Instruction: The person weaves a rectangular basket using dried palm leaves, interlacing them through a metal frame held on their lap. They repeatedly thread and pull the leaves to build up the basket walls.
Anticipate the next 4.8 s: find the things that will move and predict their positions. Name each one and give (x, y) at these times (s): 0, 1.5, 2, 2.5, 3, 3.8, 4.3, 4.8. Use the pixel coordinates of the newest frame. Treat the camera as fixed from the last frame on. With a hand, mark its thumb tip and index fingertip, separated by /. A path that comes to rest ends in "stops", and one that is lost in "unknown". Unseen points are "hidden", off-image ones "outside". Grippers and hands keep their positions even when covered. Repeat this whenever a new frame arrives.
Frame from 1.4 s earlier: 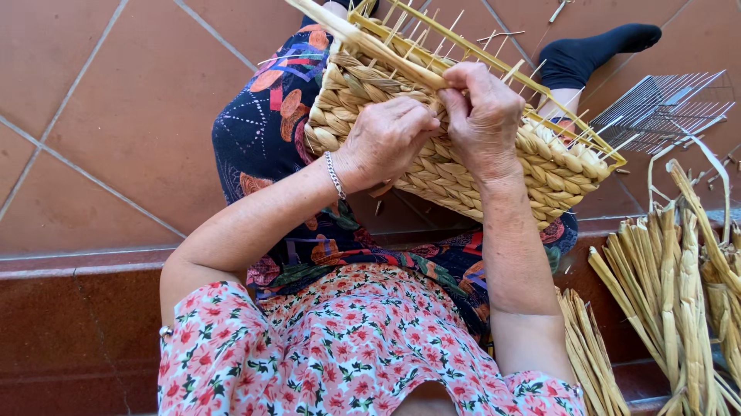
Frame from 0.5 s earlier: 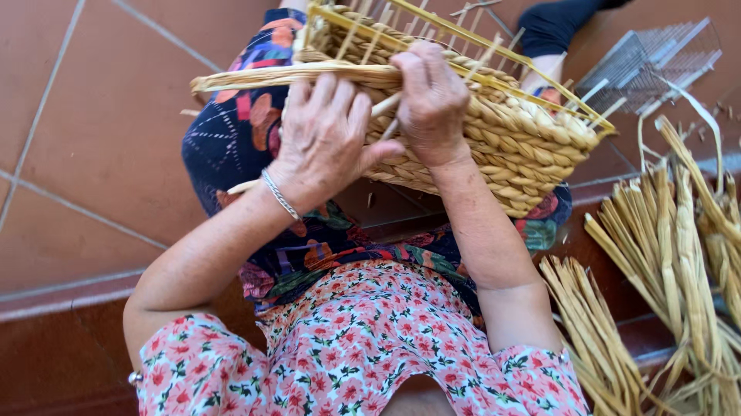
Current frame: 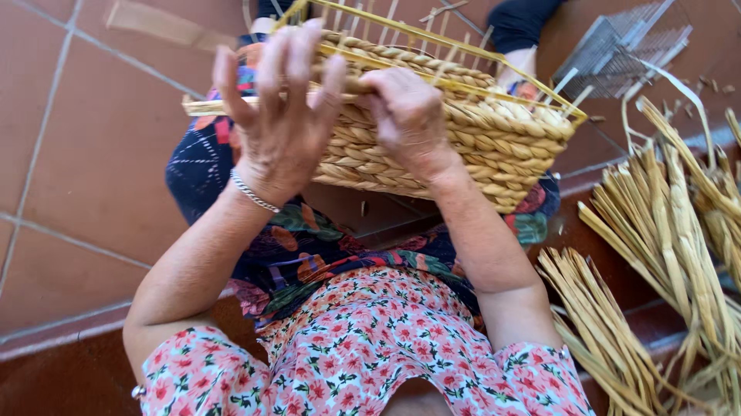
rectangular woven basket with yellow metal frame: (434, 116) (397, 103) (383, 95) (384, 94) (370, 97) (379, 87) (379, 91) (369, 82)
dried palm leaf strand: hidden hidden hidden hidden (280, 124) (272, 92) outside outside
dried palm leaf strand with thin curled tip: (266, 104) (270, 69) (206, 23) outside (258, 35) (216, 61) (197, 65) (166, 83)
left hand: (318, 101)/(327, 81) (264, 84)/(243, 63) (262, 92)/(252, 72) (329, 37)/(317, 29) (265, 46)/(244, 4) (294, 82)/(284, 79) (303, 25)/(297, 5) (295, 59)/(281, 44)
right hand: (358, 91)/(360, 77) (341, 56)/(349, 55) (332, 74)/(325, 57) (347, 55)/(338, 46) (318, 60)/(320, 53) (315, 61)/(296, 37) (322, 44)/(326, 23) (299, 37)/(299, 33)

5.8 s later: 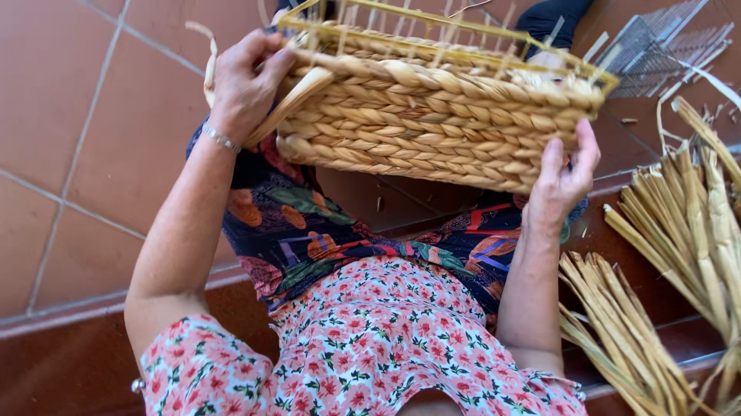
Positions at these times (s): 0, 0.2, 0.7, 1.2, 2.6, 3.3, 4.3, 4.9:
rectangular woven basket with yellow metal frame: (434, 104) (450, 106) (431, 113) (423, 108) (433, 67) (419, 43) (384, 43) (379, 28)
dried palm leaf strand: (289, 102) (305, 141) (308, 158) (294, 157) (314, 156) (340, 108) (229, 108) (311, 142)
dried palm leaf strand with thin curled tip: (211, 69) (231, 79) hidden hidden (256, 116) (225, 111) hidden hidden
long tapered dried palm leaf strand: hidden hidden hidden hidden hidden (185, 124) (184, 127) (188, 201)
left hand: (288, 51)/(282, 51) (291, 103)/(286, 113) (300, 109)/(294, 122) (282, 123)/(277, 124) unknown
right hand: (554, 143)/(582, 123) (580, 104)/(607, 80) (598, 156)/(607, 149) (604, 287)/(609, 282) (342, 83)/(343, 72) (344, 68)/(342, 63) (330, 87)/(312, 72) (314, 112)/(309, 88)

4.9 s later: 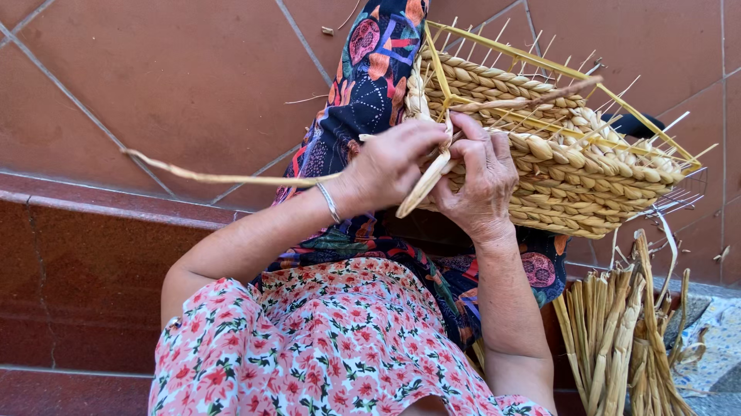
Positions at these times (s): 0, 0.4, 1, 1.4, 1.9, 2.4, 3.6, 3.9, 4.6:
rectangular woven basket with yellow metal frame: (544, 144) (532, 134) (522, 140) (526, 145) (535, 151) (528, 151) (531, 163) (528, 172) (534, 272)
dried palm leaf strand: (423, 187) (432, 174) (450, 102) (358, 89) (337, 82) (346, 117) (388, 120) (489, 149) (529, 326)
dried palm leaf strand with thin curled tip: hidden hidden (406, 147) (389, 142) (393, 134) (398, 135) hidden hidden hidden
long tapered dried palm leaf strand: (278, 181) (303, 185) (299, 176) (301, 187) (301, 184) (298, 184) (339, 43) (564, 65) (516, 220)
left hand: (426, 153)/(442, 127) (438, 106)/(441, 113) (387, 46)/(383, 47) (275, 29)/(269, 25) (239, 22)/(238, 28) (260, 58)/(224, 55) (360, 99)/(356, 80) (376, 136)/(374, 111) (434, 251)/(450, 207)
right hand: (435, 162)/(454, 149) (426, 162)/(447, 120) (475, 145)/(489, 131) (451, 139)/(459, 115) (457, 125)/(458, 109) (452, 122)/(455, 118) (443, 110)/(466, 121) (645, 162)/(690, 186) (610, 323)/(628, 311)

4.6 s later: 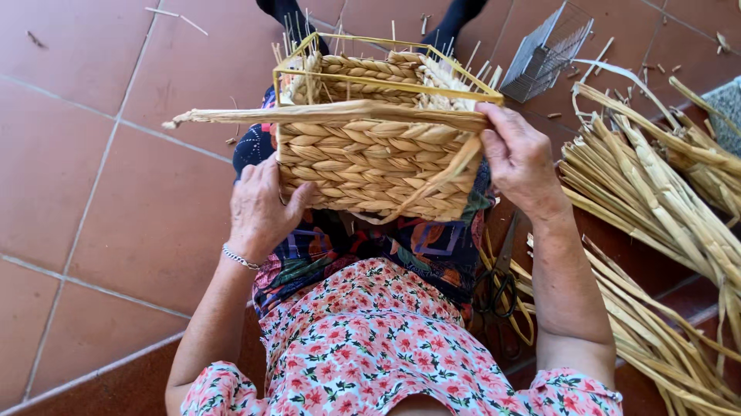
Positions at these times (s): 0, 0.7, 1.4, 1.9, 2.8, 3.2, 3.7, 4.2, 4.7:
rectangular woven basket with yellow metal frame: (382, 139) (382, 133) (391, 131) (384, 124) (394, 120) (392, 115) (397, 101) (403, 89) (394, 92)
dried palm leaf strand: (434, 185) (432, 181) (447, 188) (443, 187) (432, 178) (425, 173) (453, 84) (420, 151) (406, 94)
long tapered dried palm leaf strand: (324, 113) (341, 89) (356, 98) (344, 158) (340, 134) (351, 142) (313, 146) (355, 133) (359, 132)
left hand: (312, 185)/(281, 142) (454, 129)/(449, 119) (403, 125)/(401, 107) (378, 164)/(395, 139) (343, 131)/(346, 118) (409, 127)/(407, 98) (419, 143)/(439, 120) (448, 115)/(456, 122) (393, 73)/(386, 60)
right hand: (481, 126)/(480, 105) (479, 126)/(480, 116) (459, 140)/(461, 128) (458, 119)/(463, 123) (451, 149)/(453, 126) (446, 155)/(469, 146) (458, 148)/(453, 115) (452, 138)/(463, 117) (458, 128)/(464, 108)

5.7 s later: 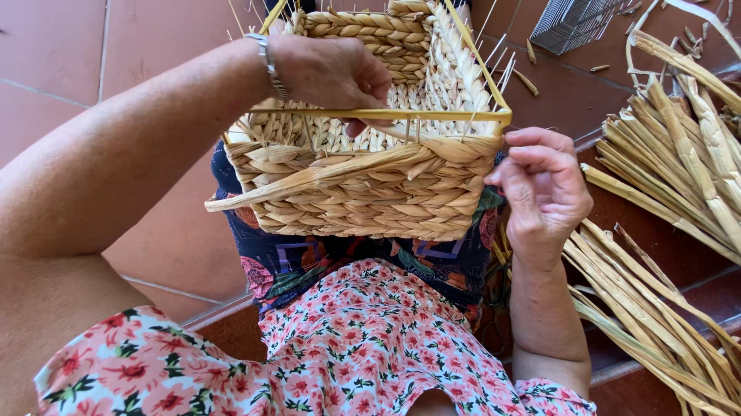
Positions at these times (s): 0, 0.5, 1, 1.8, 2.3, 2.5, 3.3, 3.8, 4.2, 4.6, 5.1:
rectangular woven basket with yellow metal frame: (370, 127) (372, 139) (367, 157) (367, 154) (370, 149) (369, 149) (369, 144) (369, 144) (370, 139) (368, 145) (362, 139)
dried palm leaf strand: (394, 131) (384, 134) (406, 141) (445, 154) (451, 153) (447, 156) (443, 150) (438, 172) (446, 196) (464, 215) (463, 221)
long tapered dried palm leaf strand: (318, 177) (319, 182) (308, 193) (291, 212) (288, 152) (253, 159) (248, 95) (192, 136) (227, 130) (220, 136) (233, 154)
left hand: (390, 120)/(368, 130) (354, 147)/(346, 136) (383, 176)/(365, 185) (419, 180)/(391, 151) (406, 168)/(407, 151) (389, 158)/(387, 141) (373, 106)/(375, 81) (405, 134)/(422, 105) (446, 128)/(465, 114) (437, 125)/(470, 40) (477, 106)/(510, 58)
right hand: (507, 167)/(516, 160) (503, 190)/(509, 187) (479, 207)/(478, 195) (460, 170)/(470, 165) (460, 169)/(472, 162) (463, 169)/(473, 164) (458, 164)/(470, 167) (438, 198)/(458, 193) (444, 201)/(464, 195) (463, 147)/(469, 134) (466, 143)/(465, 131)

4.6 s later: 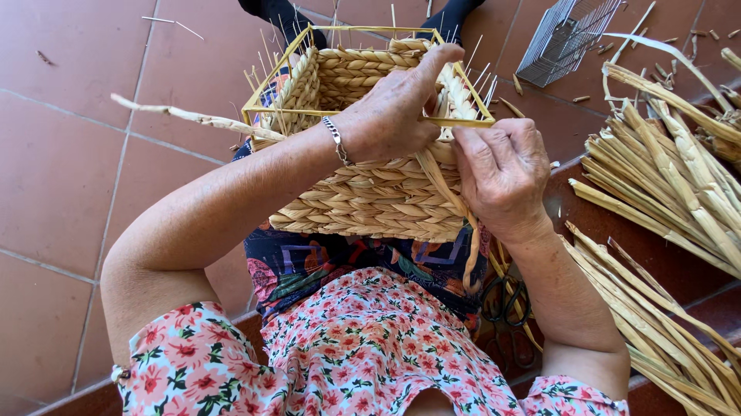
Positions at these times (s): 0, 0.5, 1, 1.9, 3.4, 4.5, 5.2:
dried palm leaf strand: (457, 206) (457, 212) (463, 212) (460, 221) (483, 198) (486, 225) (477, 210)
long tapered dried palm leaf strand: (243, 128) (252, 147) (249, 142) (480, 232) (463, 168) (476, 147) (527, 151)
left hand: (431, 126)/(456, 52) (465, 109)/(490, 66) (438, 120)/(439, 107) (443, 126)/(423, 117) (424, 169)/(461, 151) (433, 119)/(435, 106) (454, 138)/(448, 133)
right hand: (452, 137)/(456, 122) (455, 134)/(453, 121) (445, 145)/(446, 146) (486, 298)/(513, 285) (484, 178)/(498, 170) (461, 144)/(493, 146) (482, 255)/(504, 231)

